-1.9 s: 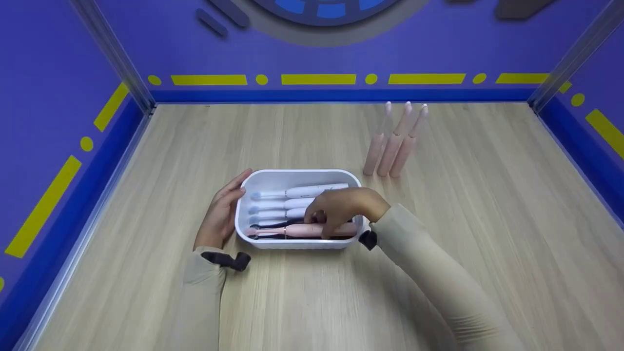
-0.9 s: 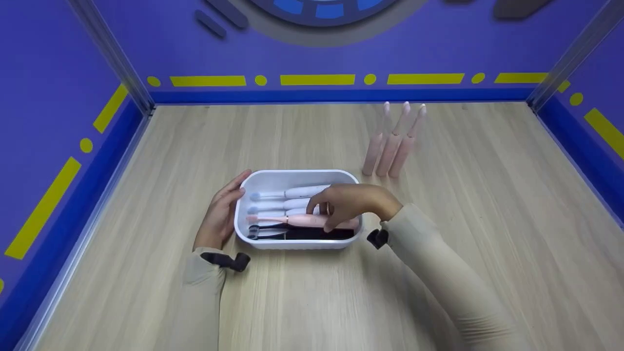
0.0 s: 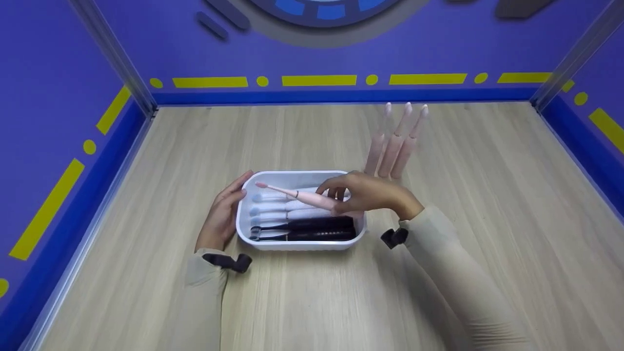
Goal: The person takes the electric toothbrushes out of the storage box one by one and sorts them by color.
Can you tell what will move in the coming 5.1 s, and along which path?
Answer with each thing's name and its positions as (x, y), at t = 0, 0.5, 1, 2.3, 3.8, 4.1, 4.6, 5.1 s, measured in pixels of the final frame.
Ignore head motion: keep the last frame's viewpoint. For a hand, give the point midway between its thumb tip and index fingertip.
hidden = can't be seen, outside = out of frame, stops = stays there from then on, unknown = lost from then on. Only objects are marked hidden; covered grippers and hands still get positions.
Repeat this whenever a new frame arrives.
pink electric toothbrush: (311, 199) (316, 184) (324, 175) (376, 143) (425, 140) stops
right hand: (329, 208) (333, 197) (339, 189) (379, 160) (421, 154) (423, 155) stops

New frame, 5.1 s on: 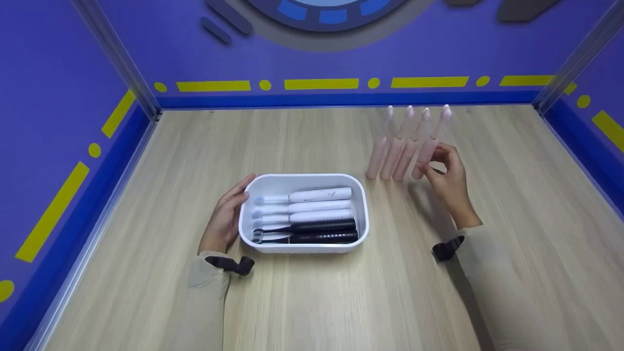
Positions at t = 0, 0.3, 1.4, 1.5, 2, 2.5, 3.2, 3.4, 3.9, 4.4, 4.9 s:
right hand: (428, 159) (428, 159) (421, 161) (422, 161) (421, 162) (423, 162) (430, 158) (433, 157) (441, 155) (428, 159) (404, 162)

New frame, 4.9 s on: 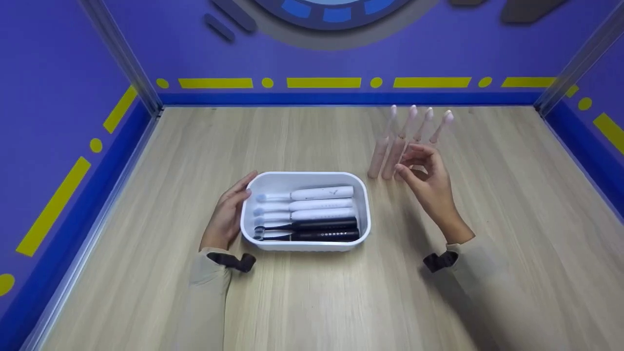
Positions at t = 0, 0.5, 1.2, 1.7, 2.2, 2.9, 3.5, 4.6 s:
right hand: (407, 161) (385, 160) (353, 166) (338, 171) (328, 182) (320, 191) (320, 195) (327, 197)

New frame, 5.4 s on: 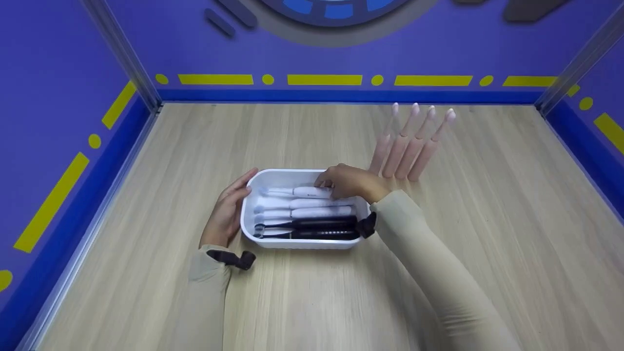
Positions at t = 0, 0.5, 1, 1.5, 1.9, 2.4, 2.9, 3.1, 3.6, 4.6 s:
white electric toothbrush with blue bristles: (306, 192) (305, 193) (304, 194) (303, 192) (304, 189) (306, 186) (307, 180) (309, 177) (314, 168) (343, 147)
right hand: (329, 197) (328, 199) (326, 201) (324, 201) (325, 199) (326, 197) (328, 192) (329, 190) (334, 183) (353, 166)

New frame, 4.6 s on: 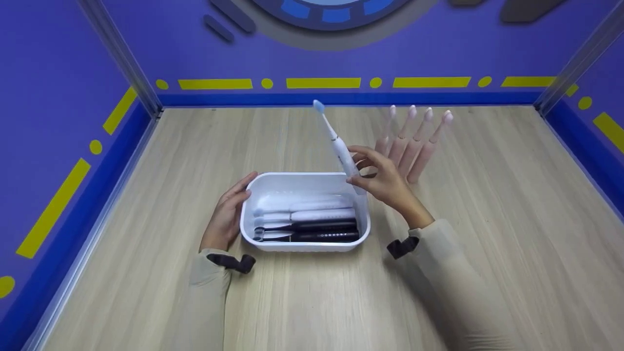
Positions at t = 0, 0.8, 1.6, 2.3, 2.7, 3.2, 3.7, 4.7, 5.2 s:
white electric toothbrush with blue bristles: (341, 150) (363, 148) (375, 150) (379, 155) (380, 156) (380, 161) (380, 165) stops
right hand: (352, 169) (367, 167) (376, 167) (379, 173) (381, 174) (382, 177) stops

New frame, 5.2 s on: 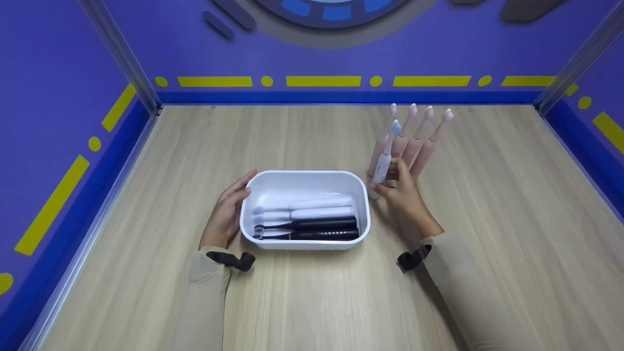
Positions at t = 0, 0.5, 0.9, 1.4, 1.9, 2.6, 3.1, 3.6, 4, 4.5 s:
right hand: (382, 178) (380, 181) (379, 182) (379, 182) (378, 181) (382, 177) (390, 174) (392, 176) (391, 180) (373, 189)

